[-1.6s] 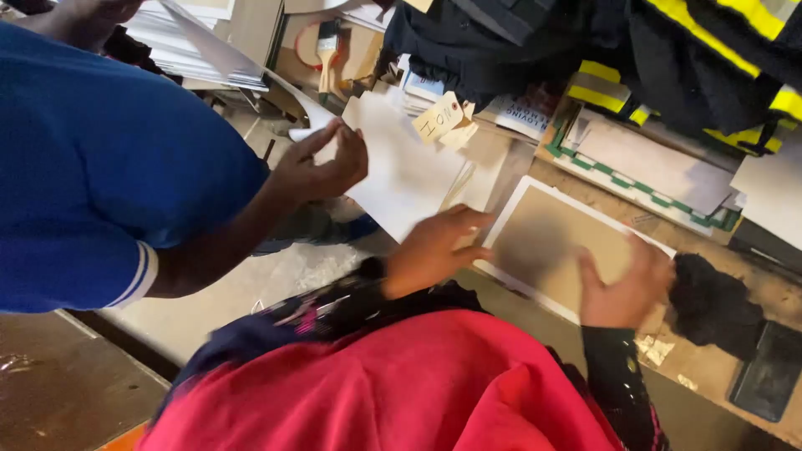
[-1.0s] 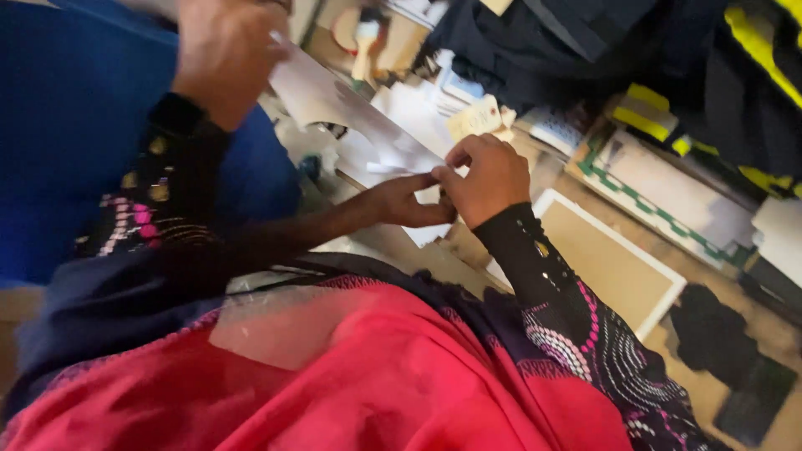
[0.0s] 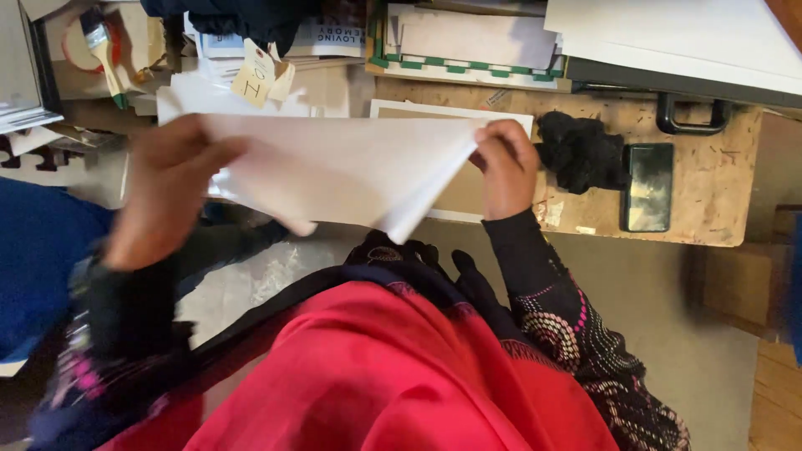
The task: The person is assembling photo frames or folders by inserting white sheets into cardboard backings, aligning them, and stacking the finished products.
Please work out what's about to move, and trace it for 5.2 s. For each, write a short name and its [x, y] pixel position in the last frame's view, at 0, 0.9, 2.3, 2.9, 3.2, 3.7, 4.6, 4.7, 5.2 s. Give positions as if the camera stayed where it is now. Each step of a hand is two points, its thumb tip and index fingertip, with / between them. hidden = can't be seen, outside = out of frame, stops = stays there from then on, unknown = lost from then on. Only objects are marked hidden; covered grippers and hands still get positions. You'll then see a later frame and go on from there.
white paper sheet: [345, 169] [446, 158] [451, 136] [445, 143] stops
left hand: [254, 139]/[250, 140] [372, 122]/[365, 126] [377, 106]/[354, 105] [381, 110]/[358, 109] stops
right hand: [477, 135]/[482, 135] [531, 149]/[536, 151] [527, 129]/[537, 133] [524, 130]/[541, 133] [521, 130]/[538, 135] [525, 139]/[542, 140] [523, 136]/[542, 139] stops

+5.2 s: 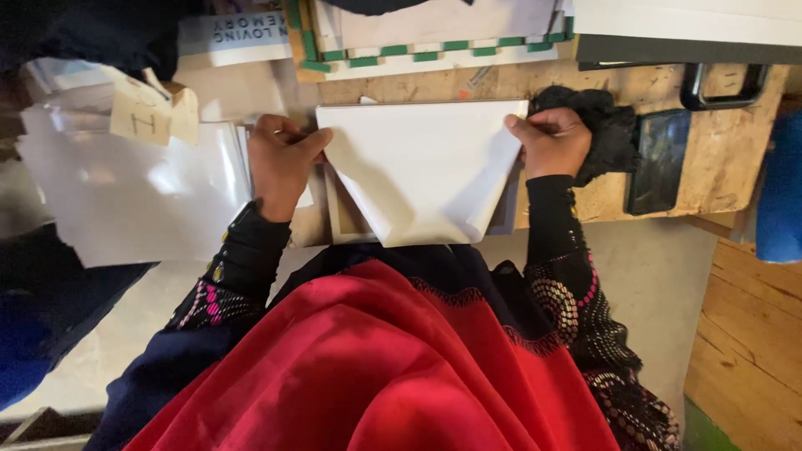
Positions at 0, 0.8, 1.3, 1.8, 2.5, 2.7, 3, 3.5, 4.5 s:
black cloth: [591, 128] [591, 128] [591, 128] [591, 128] [591, 128] [591, 128] [591, 128] [588, 128] [359, 106]
left hand: [331, 132]/[302, 131] [330, 186]/[311, 165] [335, 234]/[324, 208] [332, 245]/[325, 202] [392, 175]/[381, 125] [395, 182]/[362, 129] [376, 197]/[333, 146] [292, 266]/[297, 224] [351, 274]/[359, 245]
right hand: [512, 116]/[532, 121] [516, 171]/[524, 151] [508, 220]/[520, 159] [504, 243]/[523, 153] [381, 182]/[424, 112] [415, 178]/[473, 107] [453, 172]/[527, 116] [597, 150]/[597, 130] [338, 136]/[306, 112]

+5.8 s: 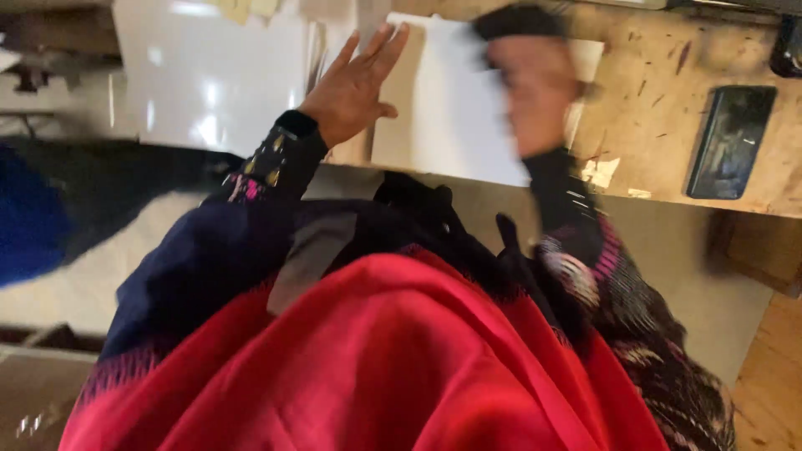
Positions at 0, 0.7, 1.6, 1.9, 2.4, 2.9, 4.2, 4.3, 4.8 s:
black cloth: [520, 38] [484, 116] [487, 128] [622, 229] [601, 170] [539, 163] [625, 79] [676, 116] [611, 99]
left hand: [398, 114]/[405, 27] [392, 151]/[401, 25] [441, 90]/[442, 29] [443, 79]/[437, 17] [441, 90]/[445, 29] [437, 85]/[434, 30] [436, 80]/[433, 26] [431, 84]/[437, 25] [427, 83]/[430, 29]
right hand: [521, 61]/[501, 51] [494, 138]/[492, 102] [475, 117]/[473, 125] [654, 210]/[669, 204] [563, 154]/[572, 147] [499, 164]/[498, 150] [561, 72]/[562, 78] [638, 85]/[651, 94] [557, 89]/[590, 53]

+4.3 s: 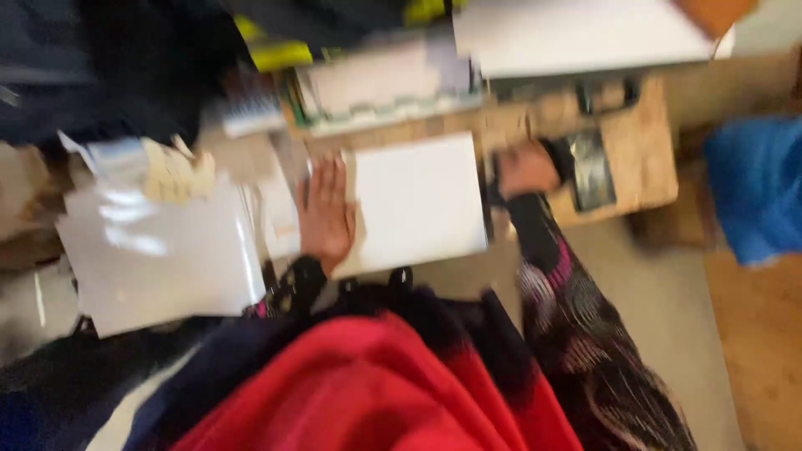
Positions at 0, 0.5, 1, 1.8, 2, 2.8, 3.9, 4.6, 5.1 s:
black cloth: [539, 163] [480, 167] [426, 163] [427, 165] [353, 168] [299, 184] [307, 248] [479, 263] [375, 214]
left hand: [353, 201]/[342, 161] [350, 201]/[338, 164] [348, 199]/[335, 160] [340, 286]/[344, 252] [337, 280]/[345, 250] [329, 277]/[337, 249] [287, 218]/[314, 175] [336, 268]/[310, 177] [333, 273]/[312, 181]
right hand: [503, 151]/[515, 154] [449, 172]/[460, 142] [379, 182]/[381, 148] [420, 186]/[411, 155] [352, 204]/[329, 181] [320, 189]/[292, 170] [347, 265]/[318, 256] [509, 261]/[474, 237] [368, 196]/[350, 175]

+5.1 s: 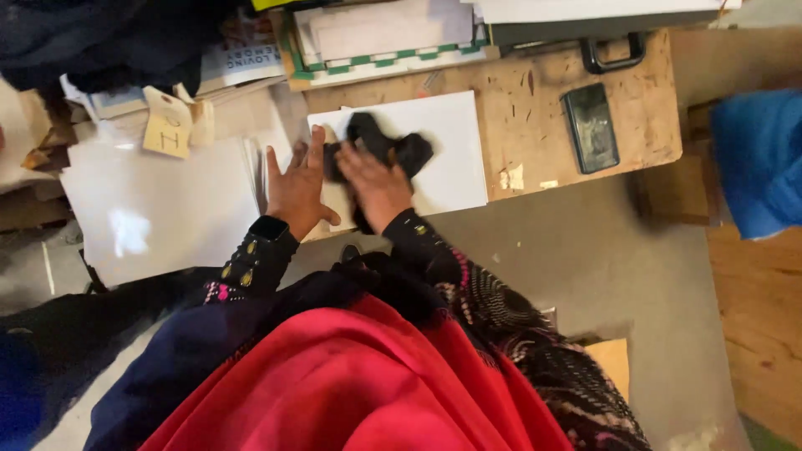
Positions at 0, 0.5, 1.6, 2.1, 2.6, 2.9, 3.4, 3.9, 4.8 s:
white paper sheet: [407, 159] [407, 159] [400, 160] [405, 159] [418, 157] [428, 157] [531, 149] [393, 169] [405, 173]
black cloth: [380, 153] [516, 123] [536, 98] stops
glossy white sheet: hidden hidden hidden hidden [324, 174] [332, 176] [267, 201] [159, 209] [159, 209]
left hand: [337, 227]/[317, 131] [339, 223]/[319, 128] [328, 216]/[320, 185] [317, 212]/[314, 188] [314, 191]/[316, 182] [328, 160]/[321, 179] [208, 232]/[186, 216] [314, 175]/[306, 174] [347, 194]/[303, 169]
right hand: [372, 152]/[355, 129] [519, 126]/[524, 89] [488, 161]/[486, 145] [486, 166]/[484, 155] [490, 150]/[499, 150] [496, 153]/[498, 147] [608, 167]/[609, 151] [477, 124]/[454, 127] [437, 172]/[462, 137]

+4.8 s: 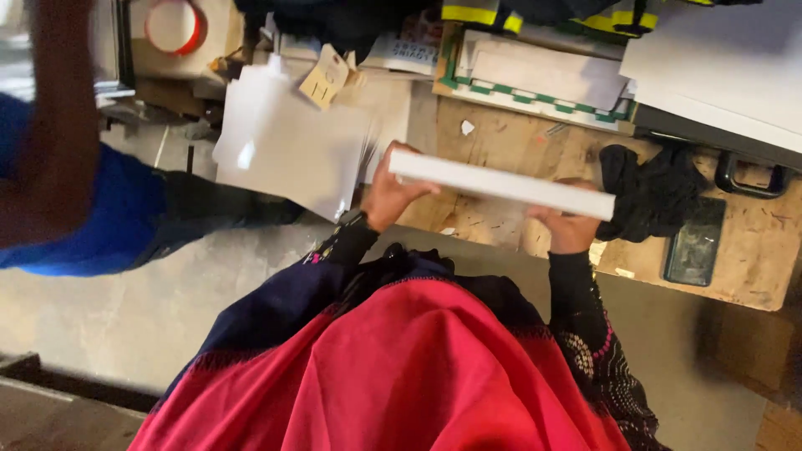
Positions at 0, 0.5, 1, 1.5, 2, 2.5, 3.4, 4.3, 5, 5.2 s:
white paper sheet: [499, 200] [400, 193] [229, 136] [129, 101] [144, 103] [168, 106] [189, 109] [250, 142] [294, 168] [324, 176]
left hand: [441, 195]/[415, 159] [335, 172]/[316, 148] [256, 274]/[271, 278] [240, 351]/[234, 356] [249, 324]/[243, 322] [233, 343]/[225, 331] outside outside outside outside
right hand: [526, 213]/[563, 193] [460, 183]/[472, 155] [312, 137]/[310, 123] [190, 106]/[214, 99] [199, 105]/[221, 99] [232, 105]/[227, 99] [226, 117]/[233, 129] [285, 141]/[311, 114] [336, 171]/[345, 147] [373, 180]/[373, 166]

